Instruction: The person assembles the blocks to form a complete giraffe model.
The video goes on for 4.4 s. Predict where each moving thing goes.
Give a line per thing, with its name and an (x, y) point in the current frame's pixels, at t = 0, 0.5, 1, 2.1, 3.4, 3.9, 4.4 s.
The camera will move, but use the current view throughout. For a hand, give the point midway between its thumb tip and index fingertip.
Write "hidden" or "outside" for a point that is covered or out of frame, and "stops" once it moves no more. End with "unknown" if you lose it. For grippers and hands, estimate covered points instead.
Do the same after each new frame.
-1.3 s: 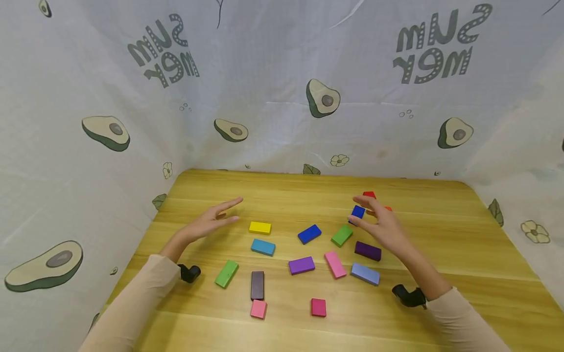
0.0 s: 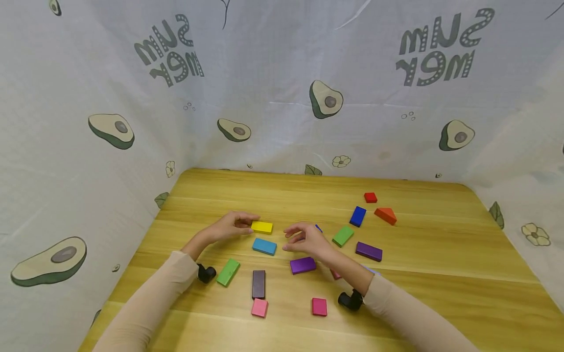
yellow rectangular block: (262, 227) (262, 227) (263, 229) (265, 232) (265, 233) (264, 235) (265, 239)
left hand: (266, 225) (265, 227) (266, 230) (267, 232) (266, 233) (266, 236) (268, 239)
right hand: (294, 242) (285, 248) (282, 251) (283, 248) (282, 246) (282, 250) (283, 254)

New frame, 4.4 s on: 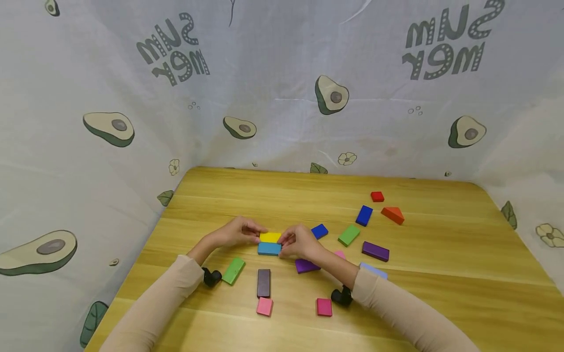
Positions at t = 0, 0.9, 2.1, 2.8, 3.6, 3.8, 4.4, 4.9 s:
dark blue rectangular block: (319, 232) (319, 232) (319, 232) (318, 232) (316, 230) (313, 232) (305, 238) (299, 239)
right hand: (289, 252) (294, 253) (327, 222) (332, 231) (333, 231) (331, 232) (323, 240) (319, 242)

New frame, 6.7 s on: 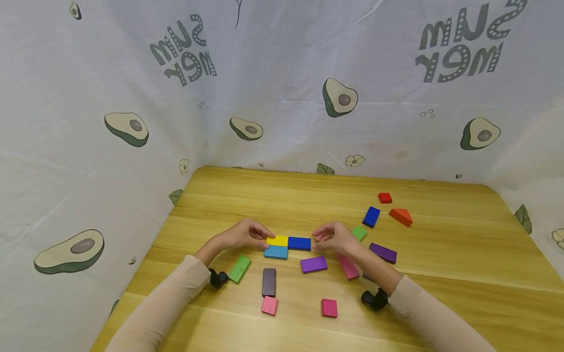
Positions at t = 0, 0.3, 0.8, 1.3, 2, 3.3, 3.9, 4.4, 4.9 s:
violet rectangular block: (314, 264) (314, 264) (314, 264) (314, 264) (309, 260) (301, 255) stops
right hand: (323, 244) (327, 249) (330, 261) (332, 266) (328, 264) (321, 260) stops

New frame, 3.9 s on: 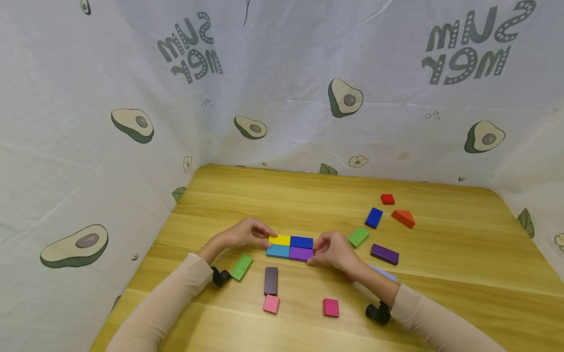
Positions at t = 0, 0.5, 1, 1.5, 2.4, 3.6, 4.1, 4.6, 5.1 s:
left hand: (283, 243) (283, 243) (283, 243) (283, 243) (275, 237) (280, 288) stops
right hand: (322, 260) (322, 258) (322, 257) (319, 251) stops

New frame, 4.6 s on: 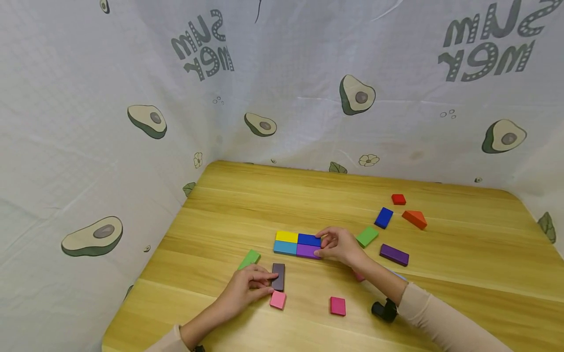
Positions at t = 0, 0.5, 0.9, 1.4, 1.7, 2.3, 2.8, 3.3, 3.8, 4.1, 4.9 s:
dark brown rectangular block: (279, 277) (278, 277) (277, 276) (278, 276) (277, 275) (277, 273) (275, 269) (276, 266) stops
left hand: (285, 286) (285, 285) (285, 285) (287, 285) (287, 285) (287, 282) (285, 277) (285, 274) stops

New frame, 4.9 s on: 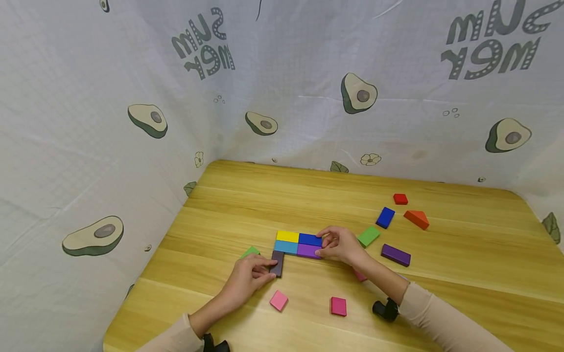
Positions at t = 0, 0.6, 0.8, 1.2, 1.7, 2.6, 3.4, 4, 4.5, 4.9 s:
light pink square block: (279, 300) (279, 300) (279, 300) (279, 300) (279, 302) (272, 289) (273, 284) stops
left hand: (286, 272) (287, 282) (289, 292) (290, 301) (289, 303) (281, 292) (282, 288) (282, 287) stops

